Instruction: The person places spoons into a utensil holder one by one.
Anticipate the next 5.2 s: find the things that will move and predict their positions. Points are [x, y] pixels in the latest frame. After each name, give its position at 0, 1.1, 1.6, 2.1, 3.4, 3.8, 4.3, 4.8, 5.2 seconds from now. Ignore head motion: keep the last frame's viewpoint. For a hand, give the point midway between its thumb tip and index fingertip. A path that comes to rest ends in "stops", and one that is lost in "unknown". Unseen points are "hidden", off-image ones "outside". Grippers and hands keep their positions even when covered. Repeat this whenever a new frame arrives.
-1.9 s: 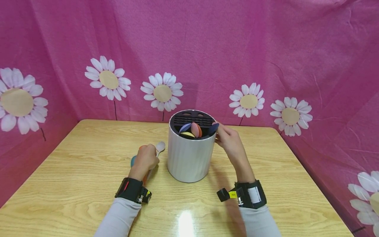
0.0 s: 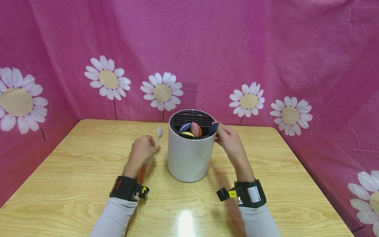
white plastic spoon: [155, 147] [157, 139] [157, 136] [158, 134] [161, 130] [162, 128] [164, 126] [164, 123] [164, 122]
left hand: [160, 147] [160, 140] [161, 137] [162, 133] [165, 129] [166, 128] [168, 127] [168, 125] [169, 124]

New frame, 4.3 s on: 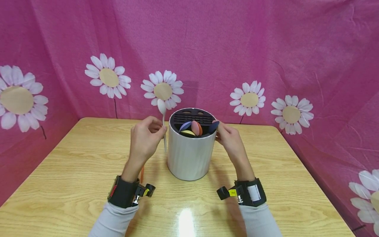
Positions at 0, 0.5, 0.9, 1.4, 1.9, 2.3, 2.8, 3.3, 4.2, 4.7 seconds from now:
white plastic spoon: [164, 125] [164, 122] [164, 120] [162, 118] [158, 115] [151, 111] [147, 109] [147, 109] [158, 113] [161, 114]
left hand: [168, 126] [168, 124] [169, 123] [168, 120] [163, 116] [157, 113] [153, 111] [154, 110] [164, 113] [167, 116]

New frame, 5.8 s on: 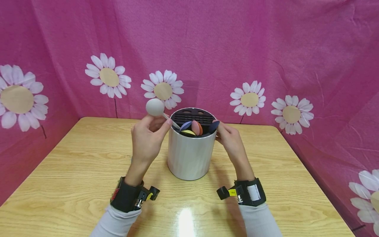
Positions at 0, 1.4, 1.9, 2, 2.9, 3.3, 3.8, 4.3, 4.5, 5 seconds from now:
white plastic spoon: [165, 117] [169, 118] [171, 119] [171, 119] [172, 119] [184, 118] [203, 125] stops
left hand: [172, 119] [176, 120] [178, 122] [178, 122] [179, 124] [180, 124] [180, 124] [179, 123] [177, 123] [166, 121]

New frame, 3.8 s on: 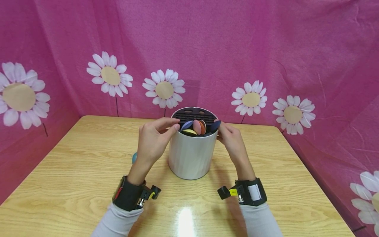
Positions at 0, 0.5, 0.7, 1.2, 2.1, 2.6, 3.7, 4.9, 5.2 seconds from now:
left hand: [181, 123] [180, 122] [178, 122] [168, 120] [160, 125] [158, 131] [154, 140] [153, 145] [153, 147]

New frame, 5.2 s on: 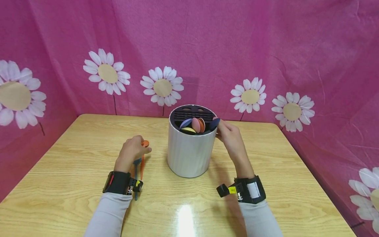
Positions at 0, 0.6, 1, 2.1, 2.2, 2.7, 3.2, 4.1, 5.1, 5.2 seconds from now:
orange plastic spoon: [143, 160] [143, 160] [144, 159] [151, 156] [152, 155] [155, 155] [156, 153] [154, 141] [152, 138] [152, 138]
left hand: [151, 145] [150, 151] [150, 153] [155, 153] [155, 153] [157, 154] [160, 151] [158, 142] [158, 138] [158, 138]

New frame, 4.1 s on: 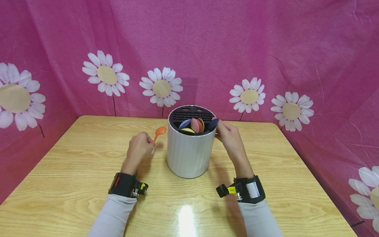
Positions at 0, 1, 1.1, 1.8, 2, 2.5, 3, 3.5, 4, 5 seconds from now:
orange plastic spoon: [153, 142] [152, 139] [151, 139] [149, 135] [149, 133] [148, 131] [148, 129] [149, 124] [148, 119] [142, 110]
left hand: [157, 143] [158, 138] [158, 138] [155, 132] [154, 130] [154, 128] [154, 126] [153, 122] [153, 117] [145, 108]

